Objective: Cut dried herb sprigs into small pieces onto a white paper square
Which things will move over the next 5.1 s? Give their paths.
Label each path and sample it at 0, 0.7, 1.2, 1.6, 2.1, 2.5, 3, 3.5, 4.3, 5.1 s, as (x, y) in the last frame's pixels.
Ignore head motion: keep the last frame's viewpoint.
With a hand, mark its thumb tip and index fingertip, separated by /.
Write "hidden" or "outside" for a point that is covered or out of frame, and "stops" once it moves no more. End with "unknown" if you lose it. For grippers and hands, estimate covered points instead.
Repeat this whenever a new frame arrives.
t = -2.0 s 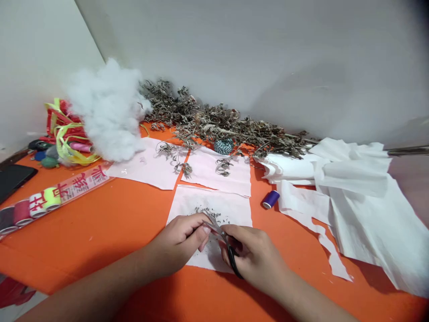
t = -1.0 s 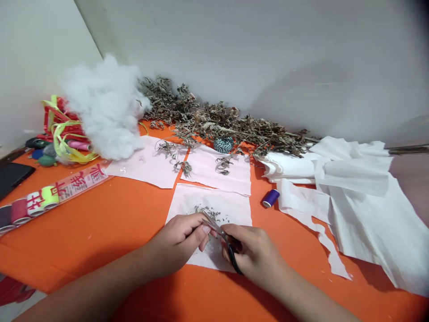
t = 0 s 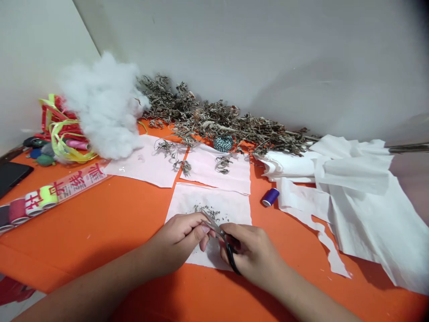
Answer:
long dried herb sprig: hidden (207, 218) hidden hidden hidden hidden hidden (186, 252) (186, 249) (188, 248)
left hand: (206, 226)/(212, 240) (209, 221)/(214, 233) (208, 227)/(209, 237) (207, 228)/(209, 238) (207, 226)/(204, 236) (209, 227)/(209, 238) (210, 228)/(211, 235) (212, 228)/(211, 237) (211, 223)/(210, 230) (211, 224)/(211, 232)
right hand: (228, 244)/(222, 245) (228, 239)/(221, 237) (223, 245)/(219, 243) (226, 245)/(220, 246) (225, 245)/(220, 243) (226, 244)/(221, 246) (230, 246)/(220, 243) (230, 243)/(220, 240) (225, 239)/(219, 237) (226, 244)/(219, 247)

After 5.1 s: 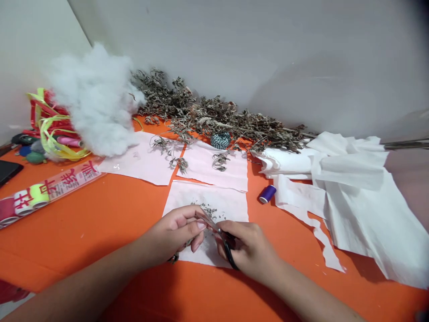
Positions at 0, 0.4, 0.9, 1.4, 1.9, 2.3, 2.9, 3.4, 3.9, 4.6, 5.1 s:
long dried herb sprig: (184, 246) (178, 249) (185, 231) (177, 251) (184, 238) (178, 252) stops
left hand: (207, 221)/(207, 230) (205, 228)/(205, 235) (203, 227)/(204, 237) (206, 233)/(204, 240) (198, 228)/(206, 234) (206, 231)/(205, 237) (206, 229)/(205, 240) (208, 227)/(206, 241) stops
right hand: (222, 242)/(216, 244) (226, 241)/(215, 241) (229, 242)/(217, 239) (227, 248)/(220, 251) (226, 247)/(219, 248) (226, 244)/(216, 243) (222, 242)/(214, 244) (218, 246)/(213, 244) (221, 245)/(215, 246) stops

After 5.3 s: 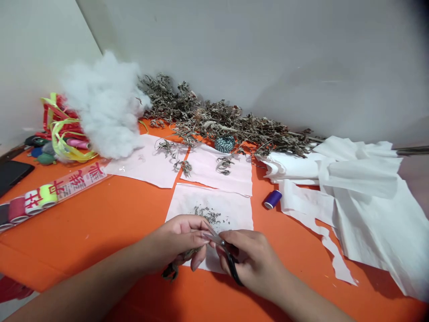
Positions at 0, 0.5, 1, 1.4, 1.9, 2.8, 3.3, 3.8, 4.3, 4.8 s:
black-handled scissors: (225, 246) (225, 242) stops
long dried herb sprig: (182, 257) (185, 254) (187, 254) (186, 255) (192, 249) (191, 249) (190, 247) (191, 249) stops
left hand: (212, 236)/(212, 246) (211, 234)/(209, 240) (211, 238)/(210, 242) (212, 234)/(209, 240) (213, 224)/(211, 234) (211, 233)/(210, 231) (212, 227)/(209, 231) (211, 233)/(209, 233) (211, 227)/(208, 230) (209, 233)/(210, 234)
right hand: (225, 251)/(220, 253) (228, 247)/(220, 248) (228, 247)/(219, 247) (228, 248)/(220, 249) (228, 243)/(221, 240) (229, 245)/(220, 242) stops

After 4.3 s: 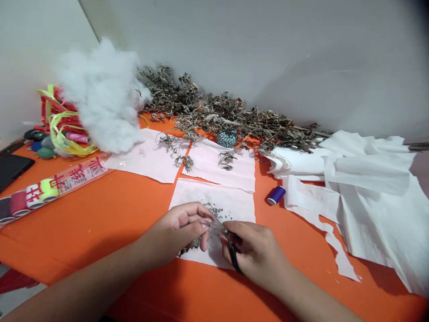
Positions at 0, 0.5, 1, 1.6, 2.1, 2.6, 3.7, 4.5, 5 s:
black-handled scissors: (227, 235) (227, 236) (229, 231) (236, 236) (236, 238) (246, 230) stops
long dried herb sprig: (194, 243) (194, 245) (195, 241) (202, 251) (209, 257) (200, 255) (195, 267) (194, 268) (202, 260)
short leafy dried herb piece: hidden hidden hidden hidden hidden (221, 249) (224, 245) (224, 245) (229, 253)
left hand: (214, 223)/(210, 226) (211, 229)/(212, 229) (213, 218)/(213, 225) (219, 235)/(217, 230) (223, 242)/(220, 235) (219, 241)/(216, 250) (219, 240)/(216, 252) (219, 241)/(216, 253) (222, 243)/(217, 255)
right hand: (231, 241)/(222, 237) (233, 241)/(221, 237) (232, 238)/(226, 238) (220, 246)/(220, 243) (220, 249)/(222, 251) (226, 233)/(231, 238) (226, 234)/(231, 236) (228, 230)/(232, 239) (230, 235)/(234, 242)

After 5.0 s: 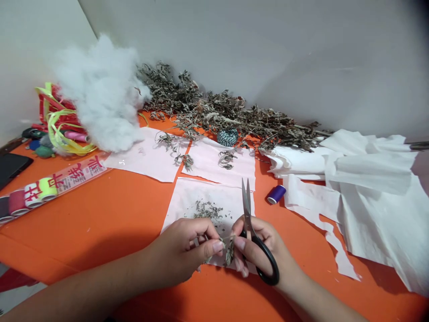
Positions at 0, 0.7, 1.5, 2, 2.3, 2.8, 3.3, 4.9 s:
black-handled scissors: (249, 231) (242, 235) (259, 224) (227, 283) (227, 297) (229, 305) (239, 275) (224, 214)
long dried herb sprig: (202, 259) (194, 265) (157, 207) (141, 182) stops
short leafy dried herb piece: (229, 252) (222, 248) (235, 232) (233, 240) (234, 241) (233, 249) (205, 205) hidden
left hand: (222, 243)/(217, 254) (218, 230)/(211, 242) (160, 172)/(157, 171) (222, 248)/(218, 278) (231, 248)/(229, 263) (238, 239)/(222, 262) (212, 215)/(206, 221) unknown
right hand: (231, 235)/(234, 241) (222, 240)/(226, 247) (238, 222)/(241, 230) (239, 266)/(224, 256) (234, 274)/(227, 265) (228, 274)/(227, 274) (228, 258)/(234, 248) (244, 225)/(239, 220)

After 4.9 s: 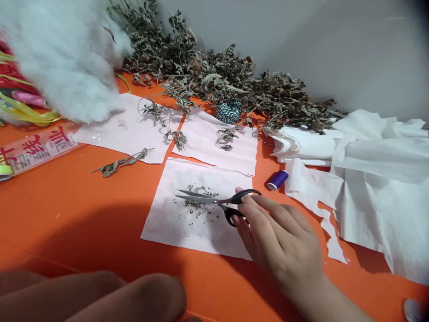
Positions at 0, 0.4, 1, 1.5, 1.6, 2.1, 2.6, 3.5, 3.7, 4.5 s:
black-handled scissors: (220, 201) (258, 192) (248, 196) (235, 201) (232, 201) (237, 201) (232, 200) stops
short leafy dried herb piece: hidden (219, 214) (208, 194) stops
right hand: (242, 214)/(237, 209) (250, 203)/(252, 187) (241, 195)/(249, 192) (226, 209)/(244, 206) (226, 208)/(244, 208) (228, 208)/(246, 208) (229, 208)/(246, 212) stops

